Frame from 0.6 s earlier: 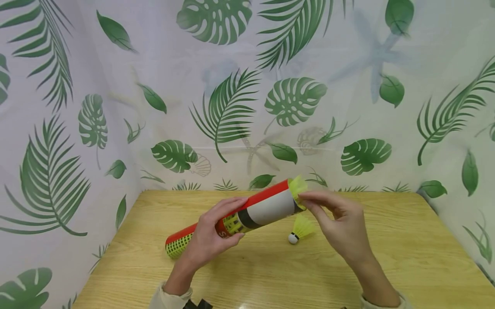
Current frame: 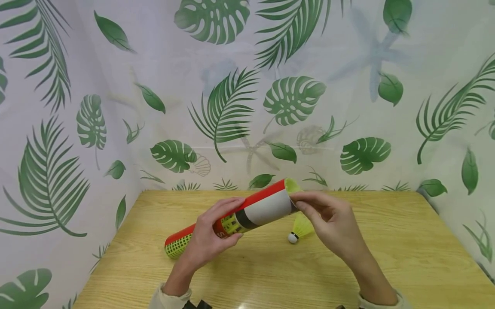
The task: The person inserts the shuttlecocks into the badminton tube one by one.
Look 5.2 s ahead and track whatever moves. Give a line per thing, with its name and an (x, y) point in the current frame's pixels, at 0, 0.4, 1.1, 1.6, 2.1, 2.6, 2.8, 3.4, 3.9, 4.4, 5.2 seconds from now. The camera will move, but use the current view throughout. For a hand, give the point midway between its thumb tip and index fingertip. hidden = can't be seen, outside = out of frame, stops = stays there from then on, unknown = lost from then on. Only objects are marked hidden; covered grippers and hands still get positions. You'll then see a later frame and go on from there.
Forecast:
red shuttlecock tube: (233, 220) (230, 222) (221, 218) (219, 217) (218, 218) (220, 219) (222, 221) (227, 224) (232, 228) (232, 230) (230, 232)
yellow shuttlecock: (300, 229) (300, 229) (300, 229) (300, 229) (298, 229) (308, 218) (316, 208) (324, 200) (310, 210) (305, 213) hidden
left hand: (251, 213) (250, 213) (239, 209) (238, 208) (238, 209) (240, 210) (243, 212) (251, 215) (257, 220) (259, 222) (259, 225)
right hand: (298, 200) (295, 201) (313, 202) (312, 216) (309, 220) (318, 212) (327, 205) (340, 199) (326, 207) (315, 210) (300, 216)

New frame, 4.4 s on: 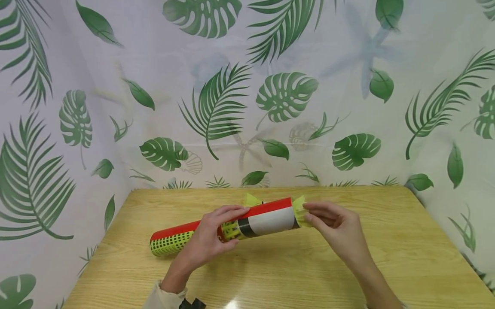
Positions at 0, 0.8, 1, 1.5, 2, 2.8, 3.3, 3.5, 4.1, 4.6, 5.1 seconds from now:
red shuttlecock tube: (226, 228) (223, 231) (223, 232) (213, 227) (190, 221) (172, 217) (171, 217) (172, 217) (182, 214) (191, 216) (198, 222)
yellow shuttlecock: (232, 225) (232, 225) (232, 225) (232, 225) (232, 225) (232, 225) (228, 222) (230, 220) (258, 215) (294, 200) (306, 195)
left hand: (252, 220) (252, 223) (251, 223) (239, 217) (218, 210) (201, 203) (200, 202) (201, 202) (210, 201) (218, 204) (225, 210)
right hand: (308, 207) (294, 213) (293, 211) (300, 204) (285, 204) (238, 220) (239, 219) (244, 218) (272, 214) (307, 197) (319, 193)

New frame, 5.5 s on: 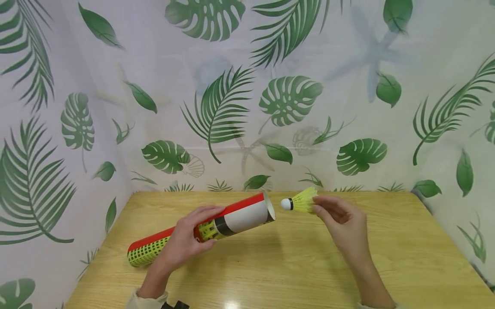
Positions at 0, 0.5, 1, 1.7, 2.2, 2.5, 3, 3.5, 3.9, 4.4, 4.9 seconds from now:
red shuttlecock tube: (203, 230) (205, 234) (208, 237) (211, 238) (210, 238) (209, 239) (193, 236) (177, 235) stops
yellow shuttlecock: (300, 202) (286, 212) (282, 216) (282, 212) (281, 213) hidden hidden hidden hidden hidden hidden
left hand: (232, 219) (235, 223) (239, 227) (242, 227) (242, 228) (240, 229) (223, 223) (207, 222) stops
right hand: (317, 201) (300, 210) (290, 215) (288, 217) (287, 217) (285, 217) (287, 202) (261, 203) (256, 203) (261, 209) (272, 204)

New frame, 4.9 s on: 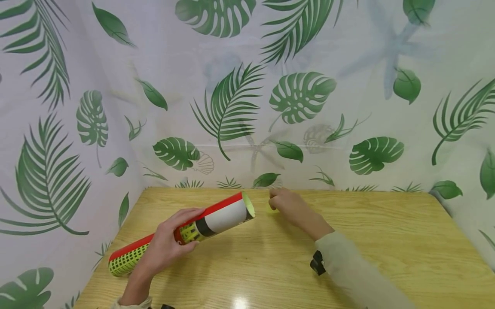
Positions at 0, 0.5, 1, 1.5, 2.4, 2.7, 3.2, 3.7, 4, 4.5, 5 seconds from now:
red shuttlecock tube: (183, 233) (191, 231) (202, 231) (208, 230) (221, 231) (222, 232) (223, 231) (227, 232) stops
yellow shuttlecock: (273, 204) (294, 203) (316, 216) (321, 207) (318, 212) (307, 219) (305, 222) (307, 219) (306, 221) hidden hidden
left hand: (214, 220) (221, 219) (232, 218) (236, 219) (249, 221) (252, 223) (253, 222) (257, 223) stops
right hand: (281, 203) (297, 201) (318, 202) (332, 198) (327, 202) (313, 208) (308, 210) (305, 213) (307, 213) (304, 217) (311, 214)

